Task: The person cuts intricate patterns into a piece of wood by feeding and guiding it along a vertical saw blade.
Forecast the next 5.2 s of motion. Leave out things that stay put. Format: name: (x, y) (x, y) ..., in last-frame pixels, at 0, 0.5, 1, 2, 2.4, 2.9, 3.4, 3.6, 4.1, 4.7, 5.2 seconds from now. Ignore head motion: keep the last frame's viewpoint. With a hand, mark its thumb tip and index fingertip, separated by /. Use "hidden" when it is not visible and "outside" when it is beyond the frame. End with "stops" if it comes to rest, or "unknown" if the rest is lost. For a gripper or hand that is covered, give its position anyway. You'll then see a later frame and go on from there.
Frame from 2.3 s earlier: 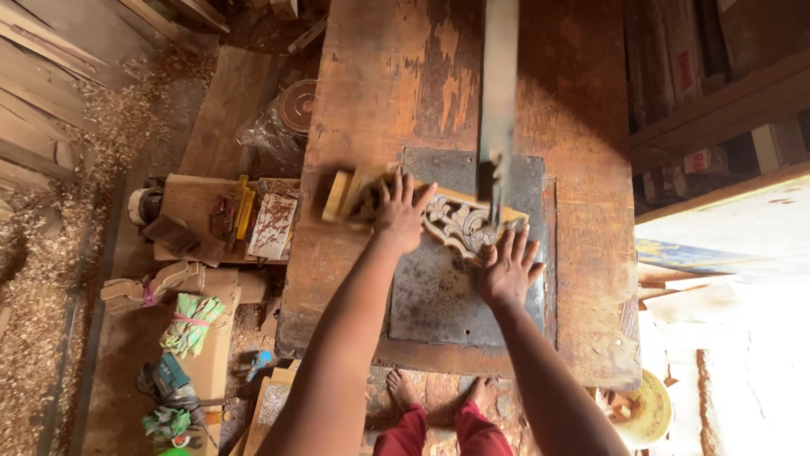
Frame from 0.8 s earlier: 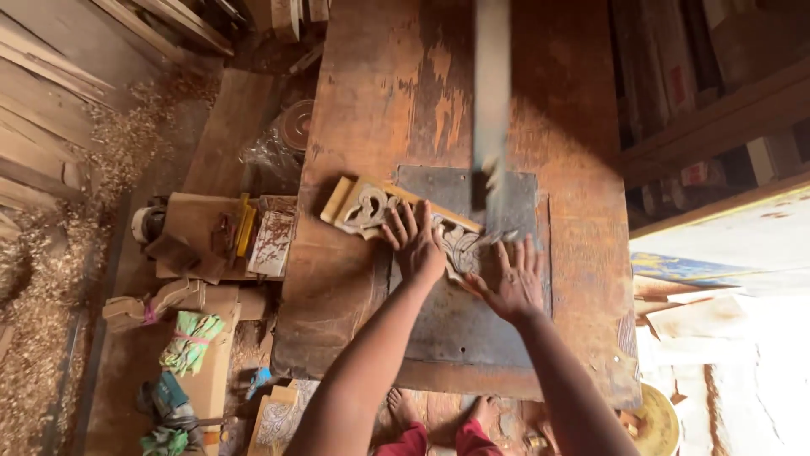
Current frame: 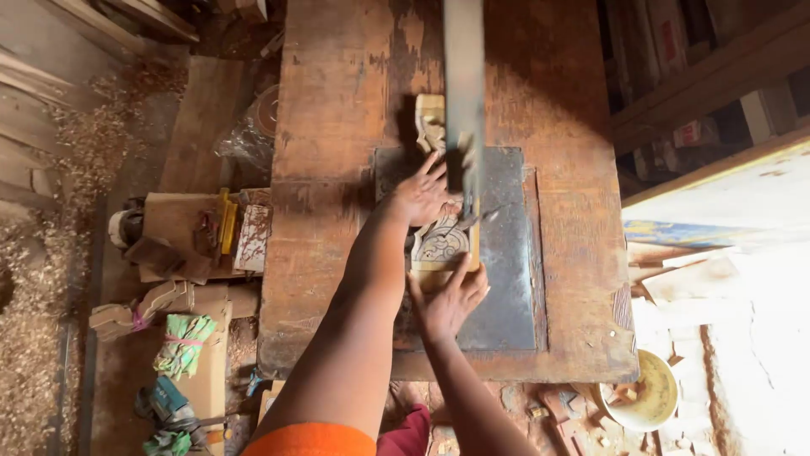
carved wooden panel with scroll pattern: (445, 187) (444, 190) (430, 192) (415, 201) (407, 205) (400, 210) (391, 215) (389, 219) (382, 227) (384, 240) (385, 249)
left hand: (459, 212)/(452, 192) (468, 199)/(483, 183) (450, 201)/(448, 170) (432, 198)/(425, 166) (428, 200)/(416, 168) (423, 199)/(406, 169) (417, 207)/(392, 180) (417, 209)/(389, 184) (423, 218)/(412, 189) (421, 220)/(401, 197) (417, 223)/(389, 206)
right hand: (407, 274)/(474, 254) (408, 274)/(475, 249) (417, 280)/(471, 240) (432, 290)/(469, 229) (440, 291)/(468, 225) (445, 286)/(467, 221) (461, 280)/(458, 212) (463, 279)/(455, 212) (467, 278)/(446, 214) (488, 264)/(447, 210) (482, 247)/(440, 207)

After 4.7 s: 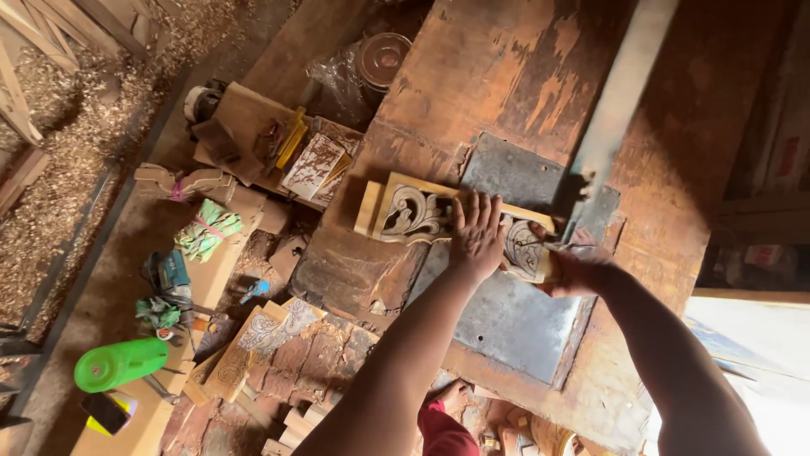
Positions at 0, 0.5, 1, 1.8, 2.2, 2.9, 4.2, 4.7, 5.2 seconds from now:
carved wooden panel with scroll pattern: (458, 225) (455, 235) (457, 242) (459, 244) (462, 243) (461, 257) (483, 265) (471, 258) (464, 240)
left hand: (505, 224)/(495, 193) (501, 225)/(481, 197) (509, 248)/(485, 199) (511, 261)/(485, 200) (496, 273)/(498, 203) (507, 280)/(488, 214) (512, 274)/(478, 225) (500, 271)/(486, 212) (486, 263)/(493, 207)
right hand: (546, 294)/(532, 226) (549, 276)/(525, 220) (544, 235)/(529, 224) (541, 253)/(552, 227) (544, 261)/(560, 236) (545, 259)/(545, 243) (543, 237)/(535, 205) (547, 240)/(544, 210) (545, 249)/(549, 233)

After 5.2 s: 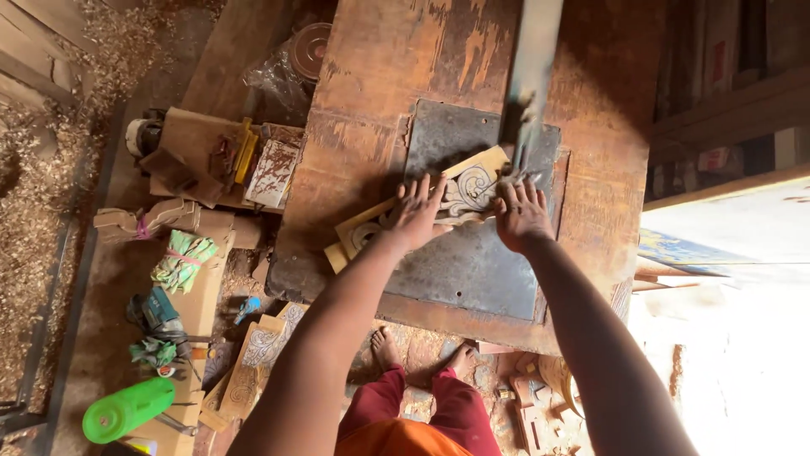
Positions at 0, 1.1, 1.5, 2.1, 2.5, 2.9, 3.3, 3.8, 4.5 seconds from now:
carved wooden panel with scroll pattern: (424, 212) (417, 196) (423, 221) (453, 244) (491, 258) (498, 253) (522, 238) (525, 198) (526, 190)
left hand: (451, 229)/(444, 173) (438, 221)/(450, 162) (453, 238)/(444, 177) (477, 240)/(437, 200) (494, 250)/(449, 216) (464, 249)/(461, 237) (443, 217)/(448, 175) (448, 250)/(440, 176) (455, 251)/(442, 170)
right hand: (501, 202)/(503, 186) (497, 204)/(514, 181) (502, 204)/(504, 194) (501, 189)/(496, 163) (510, 181)/(520, 157) (486, 273)/(501, 236) (528, 250)/(510, 224) (528, 200)/(517, 184) (526, 209)/(523, 187)

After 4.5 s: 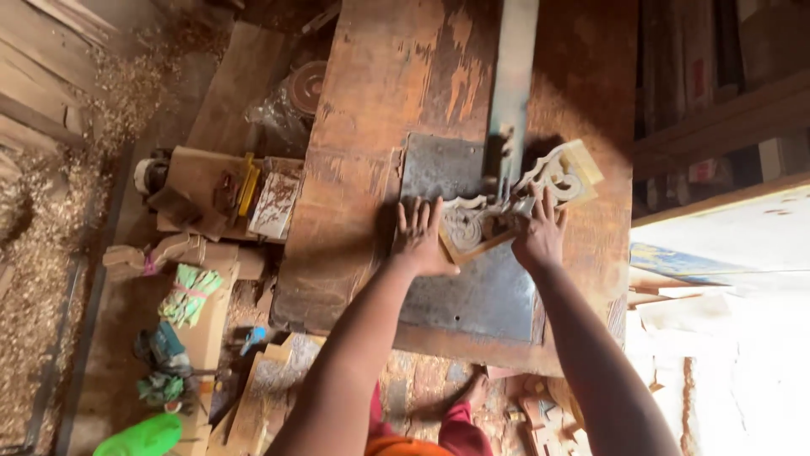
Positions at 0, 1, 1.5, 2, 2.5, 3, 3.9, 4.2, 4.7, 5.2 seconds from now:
carved wooden panel with scroll pattern: (519, 212) (511, 198) (505, 187) (498, 183) (483, 169) (463, 154) (506, 173) (495, 176) (503, 181) (517, 207)
left hand: (453, 274)/(436, 197) (466, 269)/(429, 198) (471, 265)/(425, 201) (480, 259)/(421, 207) (486, 249)/(417, 214) (493, 234)/(415, 219) (470, 252)/(423, 190) (479, 255)/(419, 205) (455, 256)/(419, 183) (432, 251)/(441, 172)
right hand: (520, 230)/(516, 209) (495, 225)/(508, 194) (487, 215)/(501, 184) (488, 211)/(489, 182) (476, 201)/(475, 166) (471, 168)/(466, 145) (490, 203)/(498, 173) (491, 208)/(490, 172) (481, 210)/(498, 177) (478, 223)/(513, 205)

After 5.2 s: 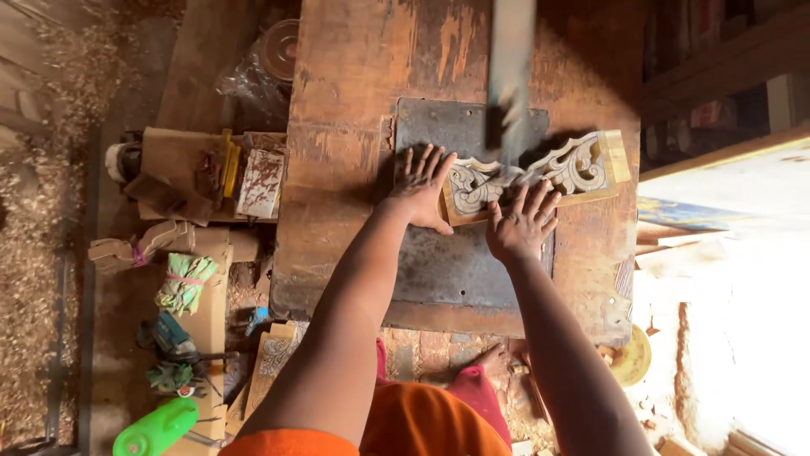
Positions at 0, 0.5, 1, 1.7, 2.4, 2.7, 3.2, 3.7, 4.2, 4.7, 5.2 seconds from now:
carved wooden panel with scroll pattern: (535, 185) (526, 178) (520, 161) (505, 142) (491, 129) (516, 141) (525, 183) (523, 167) (519, 162) (534, 166) (541, 196)
left hand: (447, 237)/(452, 151) (449, 234)/(442, 152) (458, 234)/(431, 156) (471, 229)/(418, 166) (481, 214)/(409, 169) (470, 228)/(428, 156) (452, 247)/(439, 161) (466, 240)/(436, 159) (473, 231)/(425, 171) (465, 220)/(430, 156) (471, 233)/(442, 159)
right hand: (493, 203)/(529, 182) (484, 206)/(522, 175) (489, 198)/(514, 158) (488, 189)/(495, 145) (503, 177)/(491, 167) (498, 187)/(503, 149) (485, 207)/(512, 174) (489, 204)/(514, 155) (485, 207)/(501, 178) (488, 198)/(519, 162) (480, 216)/(525, 183)

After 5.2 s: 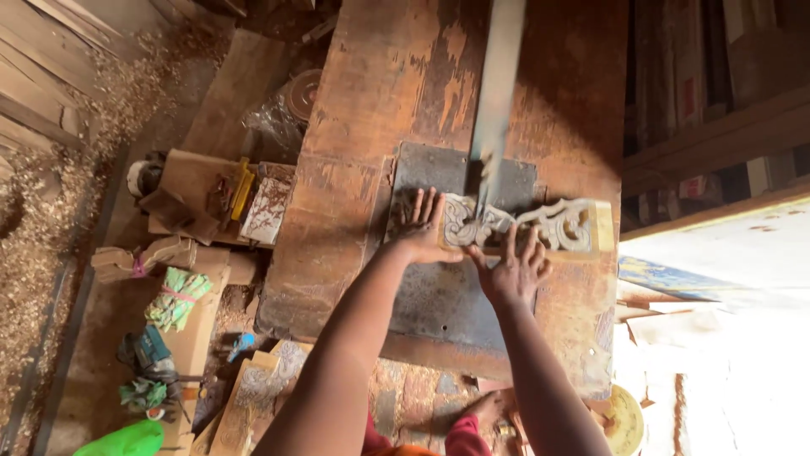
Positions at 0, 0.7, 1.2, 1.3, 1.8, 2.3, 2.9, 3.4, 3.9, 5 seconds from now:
carved wooden panel with scroll pattern: (525, 232) (523, 251) (513, 273) (510, 273) (502, 280) (495, 290) (483, 290) (477, 290) (476, 292) (476, 284)
left hand: (459, 262)/(438, 193) (448, 253)/(451, 184) (444, 254)/(477, 197) (441, 251)/(476, 195) (436, 245)/(476, 197) (432, 241)/(474, 198) (429, 221)/(472, 193) (433, 215)/(475, 196) (434, 236)/(472, 211) (487, 281)/(442, 255)
right hand: (469, 246)/(512, 220) (474, 265)/(489, 212) (464, 274)/(503, 229) (458, 271)/(501, 229) (453, 268)/(497, 231) (456, 287)/(494, 230) (431, 281)/(482, 239) (433, 283)/(470, 241) (432, 282)/(472, 240) (475, 272)/(476, 235)

